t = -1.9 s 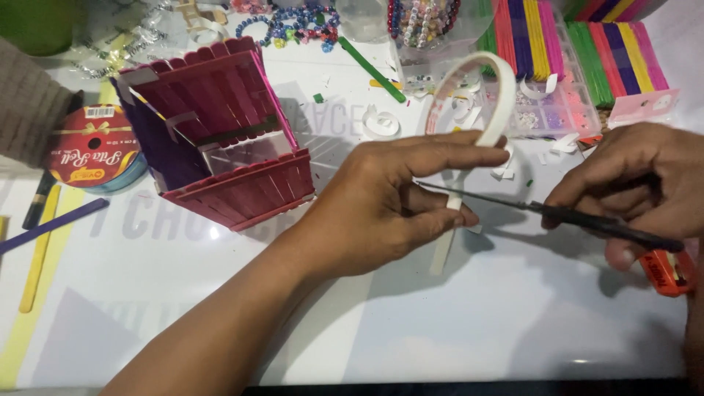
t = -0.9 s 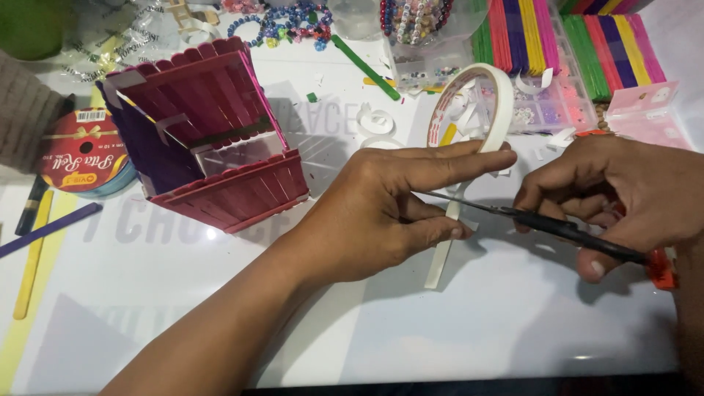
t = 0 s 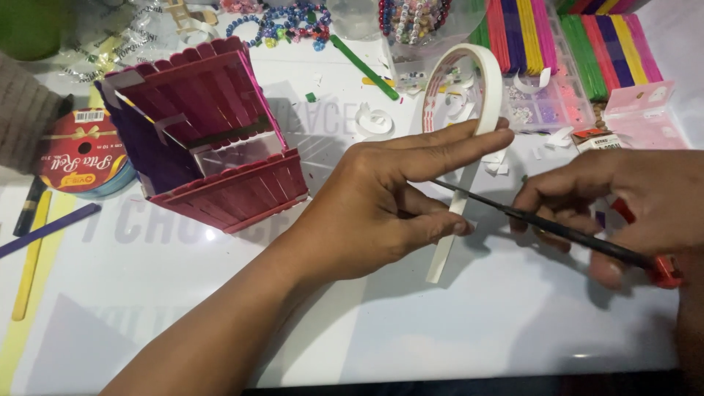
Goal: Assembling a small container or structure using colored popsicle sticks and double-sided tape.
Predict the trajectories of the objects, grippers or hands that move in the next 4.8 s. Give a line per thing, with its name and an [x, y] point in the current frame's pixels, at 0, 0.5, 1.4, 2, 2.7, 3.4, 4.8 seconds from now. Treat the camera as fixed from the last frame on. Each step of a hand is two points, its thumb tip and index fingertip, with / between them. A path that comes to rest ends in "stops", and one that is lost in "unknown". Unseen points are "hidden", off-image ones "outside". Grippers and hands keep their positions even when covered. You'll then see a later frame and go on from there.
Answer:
white double-sided tape roll: [463, 99] [491, 129] [450, 97] [468, 102] [449, 96] [424, 148] [446, 162]
black scissors with red-lined handles: [539, 222] [563, 221] [526, 215] [528, 213] [552, 193] [527, 231] [505, 203]
yellow popsicle stick with white tape: [445, 242] [425, 234] [433, 232] [429, 237] [426, 240] hidden [502, 136]
left hand: [455, 227]/[499, 143] [442, 203]/[473, 102] [439, 210]/[484, 131] [432, 222]/[495, 156] [433, 218]/[492, 97] [447, 219]/[535, 128] [439, 184]/[431, 174]
right hand: [578, 287]/[516, 245] [688, 271]/[535, 242] [572, 292]/[514, 238] [570, 286]/[509, 229] [590, 247]/[544, 198] [476, 200]/[488, 212] [488, 152]/[480, 149]

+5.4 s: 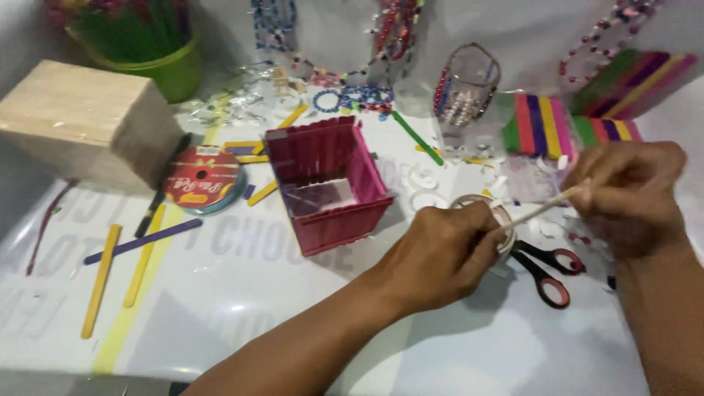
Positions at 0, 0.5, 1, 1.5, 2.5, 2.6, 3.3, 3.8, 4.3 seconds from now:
yellow popsicle stick with white tape: [539, 211] [526, 200] [524, 203] [524, 205] [489, 203] [493, 203] [493, 213] [492, 212] [499, 220]
left hand: [501, 234]/[489, 245] [497, 230]/[494, 248] [496, 231]/[491, 251] [500, 227]/[498, 237] [495, 216]/[503, 222] [494, 221]/[499, 220] [497, 228]/[504, 216] [496, 225]/[502, 213] [494, 229]/[498, 234]
right hand: [573, 197]/[584, 189] [509, 212]/[522, 205] [554, 191]/[546, 171] [556, 174]/[563, 182] [513, 229]/[506, 222] [515, 204]/[525, 178] [501, 198]/[514, 178] [501, 194]/[511, 187] [509, 210]/[502, 208]

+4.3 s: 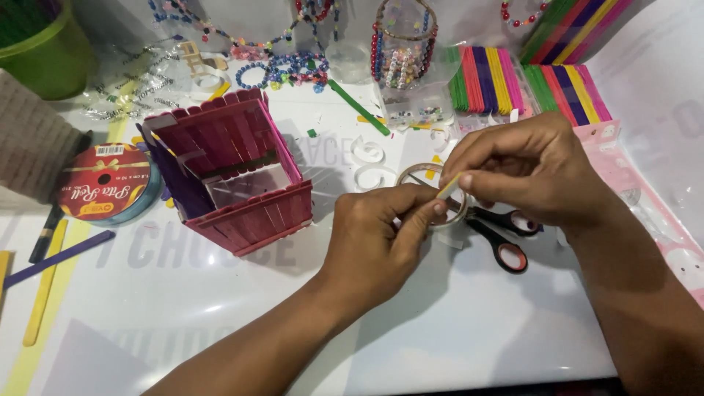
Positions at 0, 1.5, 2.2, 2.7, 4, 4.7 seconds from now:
yellow popsicle stick with white tape: [444, 192] [438, 192] [429, 181] [435, 183] [435, 188] [437, 196]
left hand: [438, 204]/[444, 208] [445, 206]/[464, 195] [433, 196]/[432, 165] [440, 200]/[443, 175] [439, 206]/[454, 194] [424, 206]/[432, 211]
right hand: [456, 181]/[448, 178] [446, 175]/[442, 170] [440, 179]/[434, 166] [443, 185]/[436, 171] [436, 183]/[439, 177] [445, 190]/[446, 193]

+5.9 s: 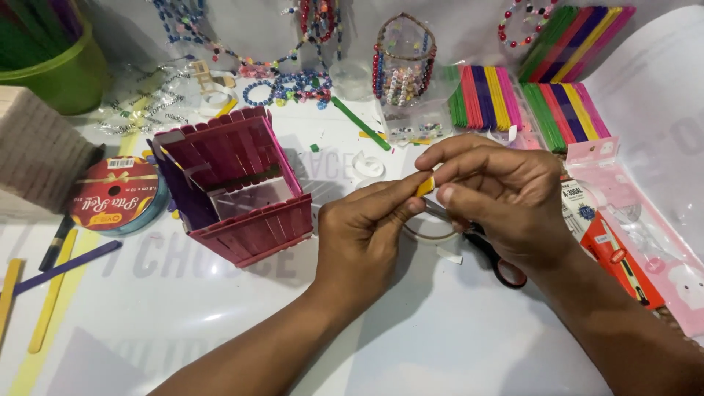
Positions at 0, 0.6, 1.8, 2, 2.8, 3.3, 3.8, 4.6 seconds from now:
yellow popsicle stick with white tape: [425, 188] [426, 187] [433, 197] [433, 198] [440, 199] [437, 199] [441, 214] [445, 207]
left hand: [419, 201]/[427, 174] [413, 199]/[421, 175] [425, 207]/[440, 213] [425, 208]/[441, 216] [433, 211]/[441, 216] [426, 210]/[442, 215] [433, 216]/[431, 231] [432, 213]/[442, 226]
right hand: [439, 189]/[435, 183] [443, 192]/[437, 192] [449, 168]/[439, 195] [450, 172]/[440, 199] [430, 204]/[440, 199] [454, 191]/[438, 191] [441, 200]/[452, 205] [454, 193]/[454, 193]

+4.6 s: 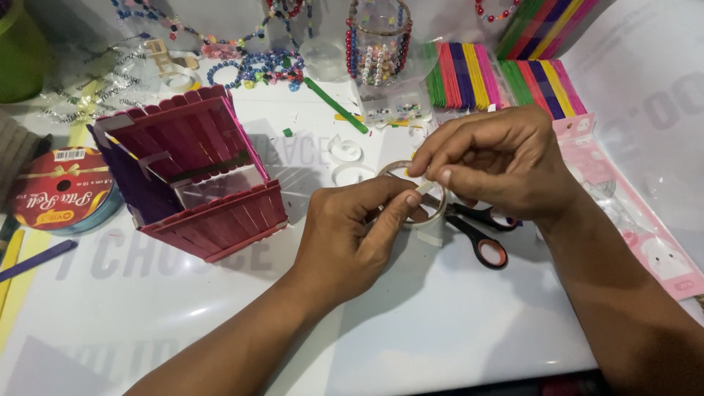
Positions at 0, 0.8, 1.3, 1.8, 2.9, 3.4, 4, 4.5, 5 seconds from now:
yellow popsicle stick with white tape: [424, 189] [420, 200] [404, 177] [409, 191] [405, 181] [407, 188] [421, 195] [420, 194] [412, 183]
left hand: [410, 195]/[421, 209] [432, 221]/[434, 194] [396, 183]/[391, 164] [402, 186]/[395, 170] [412, 197]/[420, 180] [408, 199]/[415, 189] [414, 211]/[417, 203] [419, 210]/[425, 218] [418, 198]/[425, 207]
right hand: [432, 174]/[432, 174] [423, 178]/[422, 171] [425, 177]/[413, 167] [422, 198]/[421, 193] [432, 159]/[417, 166] [418, 178]/[414, 181] [414, 196]/[436, 199] [417, 201]/[413, 188] [425, 187]/[407, 177]

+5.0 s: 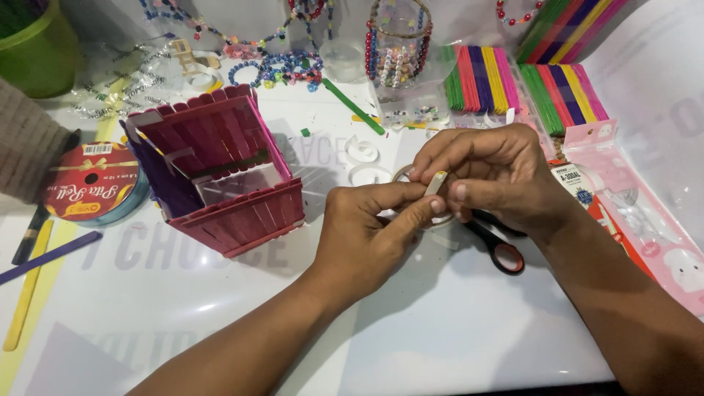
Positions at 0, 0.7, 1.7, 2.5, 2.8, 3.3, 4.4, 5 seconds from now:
yellow popsicle stick with white tape: [435, 186] [430, 189] [436, 211] [426, 199] [426, 194] [432, 181] [410, 171] [422, 179]
left hand: [440, 201]/[447, 210] [435, 196]/[451, 199] [437, 211]/[452, 200] [429, 193]/[447, 184] [428, 190]/[445, 179] [430, 190]/[446, 188] [424, 183]/[433, 166] [413, 187]/[414, 203]
right hand: [448, 190]/[429, 180] [436, 163]/[445, 145] [452, 165]/[458, 179] [438, 172]/[446, 176] [441, 193]/[444, 176] [447, 153]/[439, 157] [449, 176]/[443, 184] [433, 169]/[425, 171]

